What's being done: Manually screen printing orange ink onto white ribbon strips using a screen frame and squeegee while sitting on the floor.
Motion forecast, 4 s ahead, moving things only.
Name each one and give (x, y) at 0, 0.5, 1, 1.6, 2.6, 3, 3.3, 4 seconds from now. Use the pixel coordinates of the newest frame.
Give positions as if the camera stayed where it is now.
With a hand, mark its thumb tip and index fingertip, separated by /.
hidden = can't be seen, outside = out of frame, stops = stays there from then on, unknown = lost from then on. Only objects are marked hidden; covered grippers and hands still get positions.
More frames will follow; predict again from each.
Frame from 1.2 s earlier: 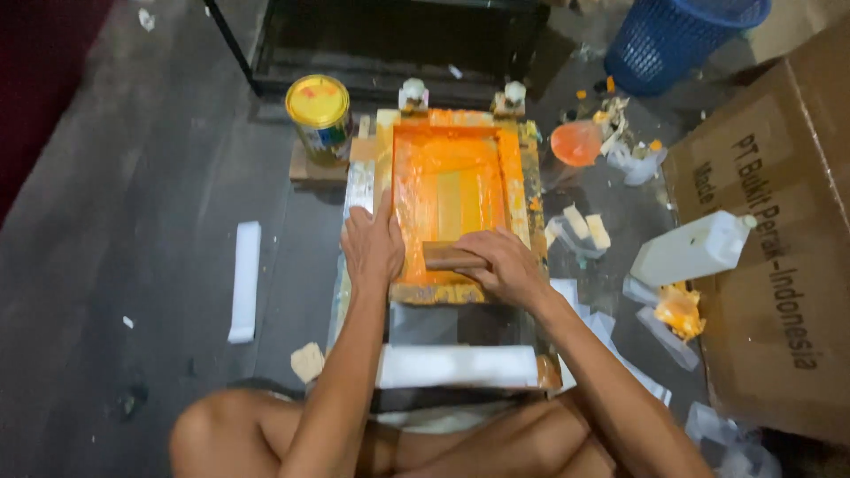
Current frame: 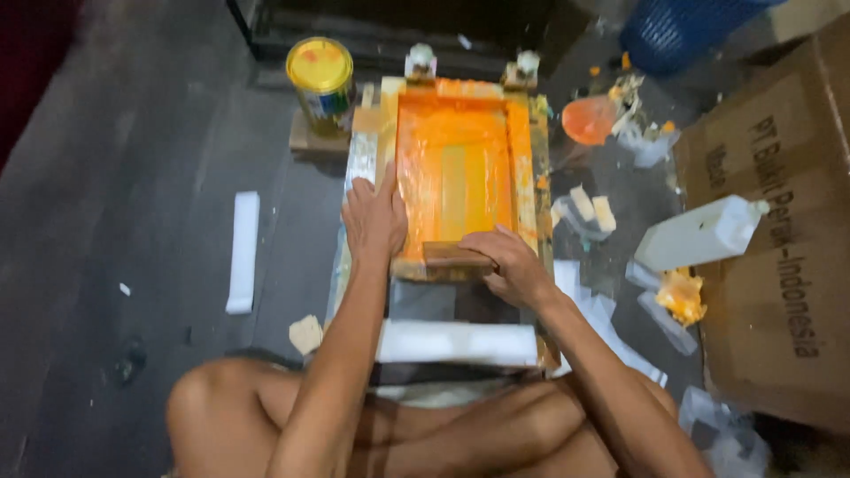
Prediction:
wooden squeegee: (460, 256) (470, 182) (458, 230) (465, 191) (464, 249) (460, 156) (462, 219) (462, 174)
right hand: (469, 261)/(459, 248) (474, 189)/(466, 179) (461, 235)/(455, 227) (471, 199)/(461, 187) (469, 256)/(463, 246) (465, 162)/(461, 152) (469, 225)/(464, 212) (470, 182)/(465, 164)

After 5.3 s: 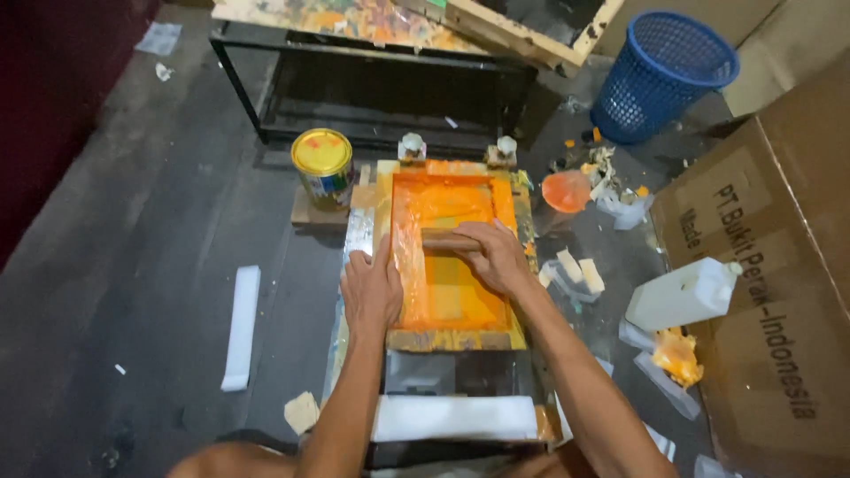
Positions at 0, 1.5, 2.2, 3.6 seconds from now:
wooden squeegee: (454, 242) (447, 262) (451, 286) (447, 228)
right hand: (460, 245)/(454, 236) (452, 268)/(449, 257) (459, 294)/(448, 282) (450, 232)/(444, 219)

